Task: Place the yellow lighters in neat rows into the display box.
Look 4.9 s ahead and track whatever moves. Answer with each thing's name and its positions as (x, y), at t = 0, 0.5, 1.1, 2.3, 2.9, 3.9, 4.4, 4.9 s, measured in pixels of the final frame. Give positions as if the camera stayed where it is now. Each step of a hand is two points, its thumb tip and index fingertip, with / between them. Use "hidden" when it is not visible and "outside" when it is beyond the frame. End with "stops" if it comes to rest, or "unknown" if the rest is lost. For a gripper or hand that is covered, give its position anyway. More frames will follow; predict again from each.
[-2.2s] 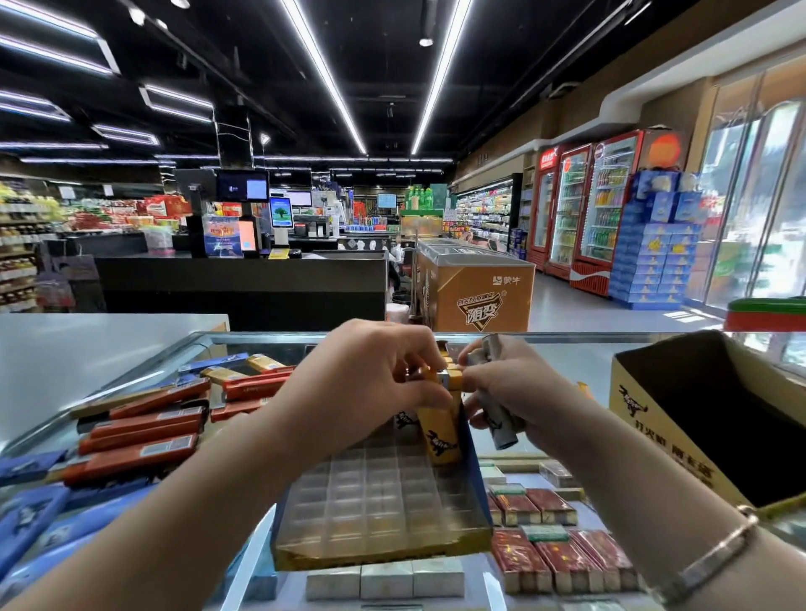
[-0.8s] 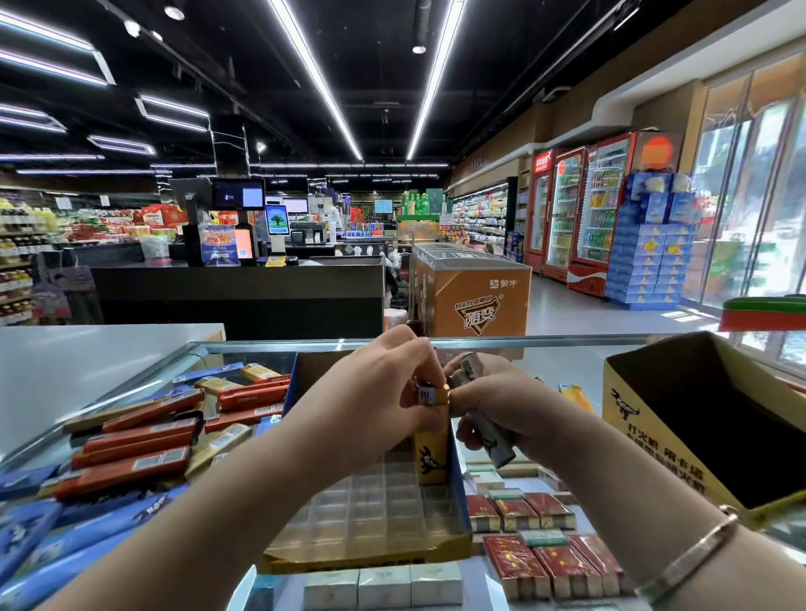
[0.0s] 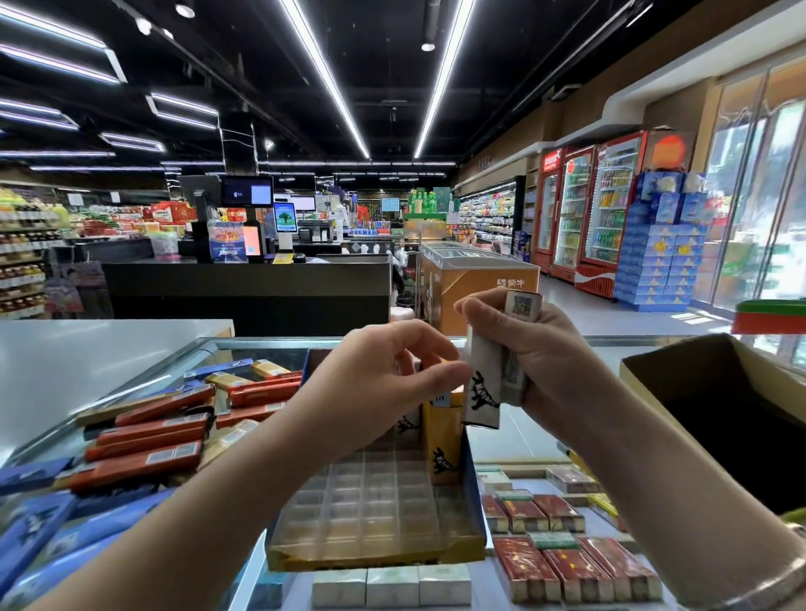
white lighter: (484, 375) (420, 357) (402, 398) (407, 407) (407, 407) hidden hidden hidden
white lighter: (518, 346) (517, 350) (497, 404) (493, 343) (422, 316) (394, 413) (401, 409) (409, 416)
left hand: (477, 371)/(470, 361) (437, 367)/(434, 317) (419, 378)/(417, 362) (439, 334)/(442, 320) (427, 311)/(404, 290) (421, 405)/(405, 382) (410, 392)/(409, 372) (419, 396)/(417, 371)
right hand: (470, 310)/(460, 319) (473, 292)/(453, 310) (442, 347)/(435, 357) (476, 374)/(465, 316) (436, 344)/(445, 326) (443, 334)/(439, 352) (442, 336)/(438, 355) (435, 359)/(436, 361)

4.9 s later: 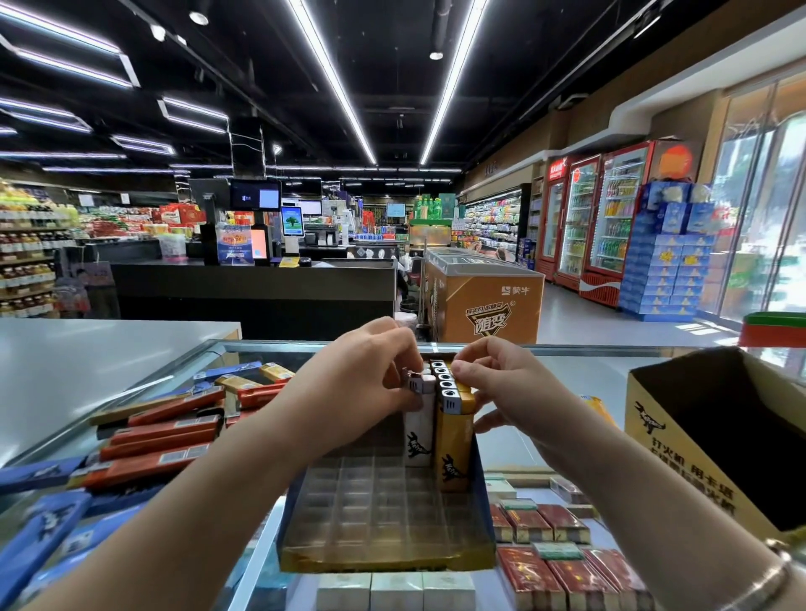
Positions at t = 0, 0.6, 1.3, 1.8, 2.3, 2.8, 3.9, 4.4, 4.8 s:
white lighter: hidden (520, 399) (520, 399) (498, 391) (477, 350) (415, 317) (407, 416) (419, 422) (420, 433)
white lighter: hidden (550, 393) (524, 387) (506, 379) (478, 365) (502, 332) (484, 347) stops
yellow lighter: (600, 408) hidden hidden hidden (546, 424) (555, 408) (535, 424) stops
left hand: (429, 402)/(428, 378) (428, 400)/(421, 373) (428, 400)/(421, 375) (430, 401)/(422, 375) (455, 379)/(477, 313) (411, 343)/(407, 307) (414, 403)/(423, 374) (435, 408)/(435, 375) (431, 405)/(439, 379)
right hand: (444, 366)/(446, 368) (524, 400)/(553, 407) (521, 421)/(515, 383) (511, 402)/(492, 376) (459, 396)/(444, 352) (484, 358)/(469, 344) (455, 366)/(454, 366) stops

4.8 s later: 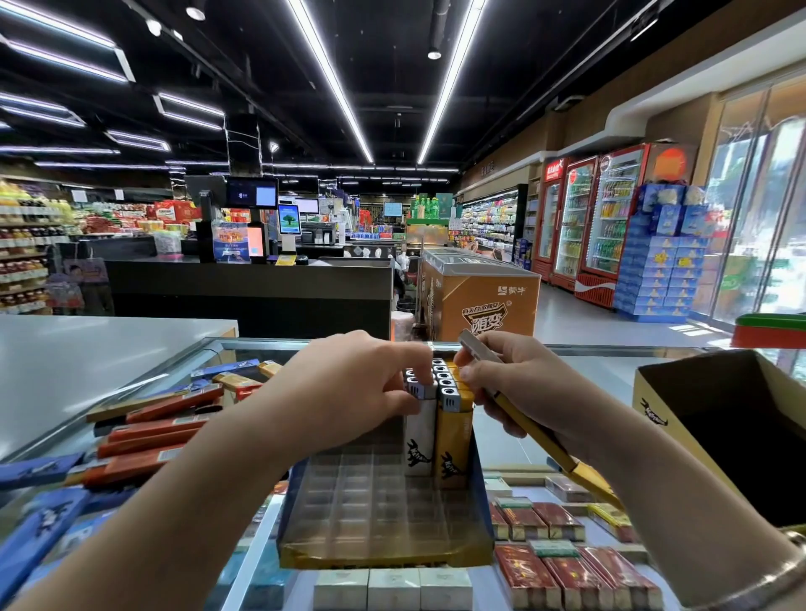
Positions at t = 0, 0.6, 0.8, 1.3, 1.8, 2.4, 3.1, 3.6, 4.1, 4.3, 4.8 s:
white lighter: (480, 349) (547, 313) (529, 315) (539, 319) (525, 347) (518, 351) (516, 354) (517, 352) (499, 326) (488, 325) (411, 320)
yellow lighter: (533, 426) (498, 350) (480, 354) (434, 373) (406, 452) (427, 426) (454, 448) stops
left hand: (430, 403)/(438, 378) (499, 388)/(484, 383) (498, 386)/(490, 355) (463, 400)/(471, 370) (413, 419)/(421, 411) (446, 408)/(441, 403) (472, 426)/(478, 397) (460, 420)/(467, 411) (488, 388)/(486, 347) (498, 382)/(491, 327) (383, 284)/(383, 267)
right hand: (454, 371)/(448, 367) (516, 288)/(507, 291) (499, 292)/(496, 294) (492, 308)/(500, 297) (483, 339)/(485, 334) (475, 344)/(479, 340) (474, 345)/(473, 343) (476, 338)/(471, 340) (506, 284)/(467, 303) (494, 287)/(451, 315) (434, 350)/(431, 346)

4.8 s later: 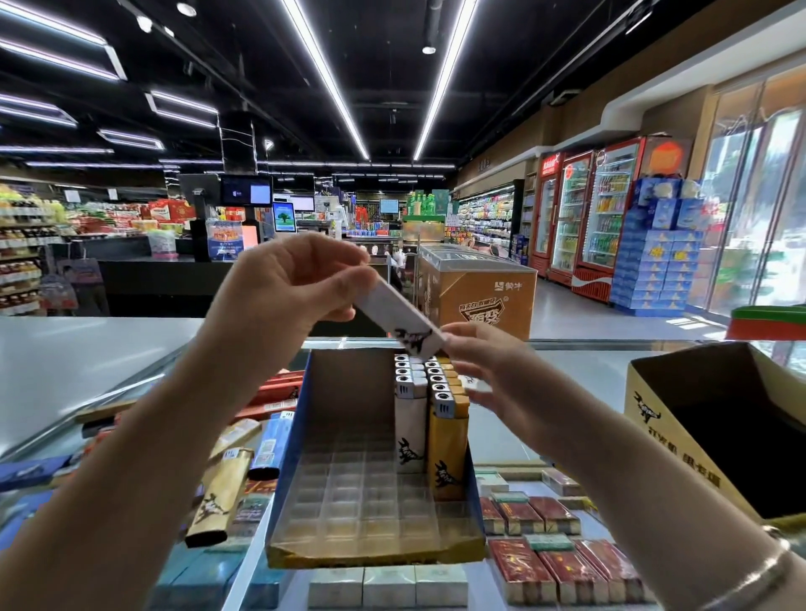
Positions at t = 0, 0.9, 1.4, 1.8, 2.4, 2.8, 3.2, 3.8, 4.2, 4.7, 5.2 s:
white lighter: (399, 315) (413, 443) stops
white lighter: hidden hidden hidden hidden hidden hidden hidden (505, 416) (515, 379) (447, 338) (407, 316)
yellow lighter: hidden hidden (600, 480) (588, 483) (653, 481) (525, 408) hidden hidden hidden (494, 363) (511, 342)
yellow lighter: hidden hidden (655, 491) (655, 491) hidden hidden hidden hidden hidden (511, 367) (525, 352)
lighter display box with slotted tray: (377, 479) (377, 479) (377, 475) (382, 473) (385, 476) (363, 483) (360, 486) (363, 481) (394, 472) stops
left hand: (371, 279)/(372, 262) (444, 411)/(426, 406) (436, 428)/(448, 346) (447, 424)/(446, 342) (453, 424)/(452, 350) (428, 427)/(429, 361) (425, 428)/(428, 358) (426, 428)/(432, 362) (453, 418)/(454, 345) (472, 390)/(477, 302) (424, 300)/(408, 264)
right hand: (427, 346)/(424, 342) (422, 377)/(422, 348) (510, 376)/(523, 386) (568, 484)/(553, 448) (633, 461)/(623, 449) (531, 431)/(525, 430) (432, 365)/(458, 383) (479, 420)/(492, 412) (497, 385)/(496, 359) (450, 323)/(448, 317) (460, 324)/(476, 307)

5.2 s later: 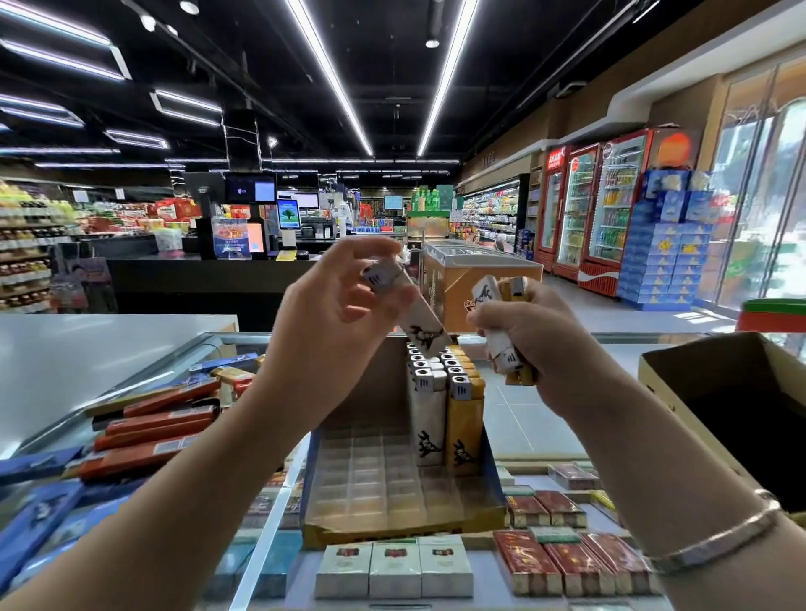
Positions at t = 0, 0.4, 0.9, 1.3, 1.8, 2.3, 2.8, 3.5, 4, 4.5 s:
white lighter: (408, 306) (409, 366) (428, 414) (432, 417) (432, 432) (432, 433) (432, 433) (432, 433) hidden hidden
white lighter: (495, 328) (484, 347) (477, 352) (478, 351) (478, 351) (492, 307) (464, 329) (418, 300) (435, 420) (436, 428)
yellow lighter: (514, 334) (503, 354) (501, 361) (500, 360) (501, 360) (514, 322) (491, 339) (496, 369) (494, 377) (494, 377)
yellow lighter: (528, 343) (518, 362) (513, 370) (513, 370) (514, 369) (532, 325) (508, 338) (513, 369) (511, 377) (513, 377)
left hand: (425, 291)/(409, 255) (437, 349)/(449, 309) (454, 405)/(462, 364) (450, 397)/(453, 377) (447, 395)/(445, 390) (453, 359)/(458, 328) (466, 337)/(481, 299) (387, 276)/(384, 249) (463, 389)/(481, 364) (450, 397)/(474, 378)
right hand: (463, 316)/(478, 299) (454, 342)/(467, 321) (450, 349)/(461, 331) (448, 349)/(461, 321) (448, 346)/(463, 330) (474, 282)/(469, 287) (448, 267)/(442, 313) (447, 337)/(450, 339) (435, 342)/(442, 346) (437, 342)/(444, 347)

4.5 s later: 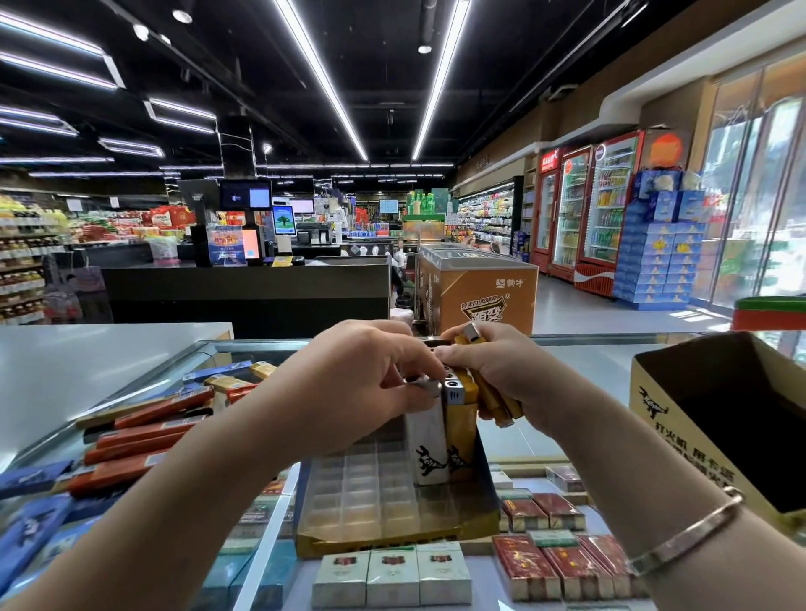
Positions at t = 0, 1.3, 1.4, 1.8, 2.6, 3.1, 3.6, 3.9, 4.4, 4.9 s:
white lighter: (427, 435) (430, 459) stops
yellow lighter: (487, 382) (467, 314) (460, 320) (431, 299) (466, 410) (466, 453) (464, 445) stops
yellow lighter: (505, 382) (512, 329) (504, 332) (514, 327) (499, 384) (499, 386) (511, 345) (483, 327) (425, 335) (414, 395)
left hand: (442, 402)/(466, 383) (468, 372)/(479, 300) (465, 365)/(473, 299) (408, 302)/(418, 270) (475, 378)/(488, 357) (481, 418)/(488, 411) (472, 378)/(488, 354) (480, 372)/(478, 321) (442, 345)/(443, 275) (444, 363)/(411, 324)
right hand: (430, 348)/(437, 352) (481, 251)/(476, 289) (471, 252)/(468, 292) (489, 262)/(478, 292) (449, 353)/(443, 362) (446, 359)/(442, 368) (485, 283)/(463, 323) (499, 247)/(428, 301) (467, 257)/(397, 297) (476, 280)/(434, 325)

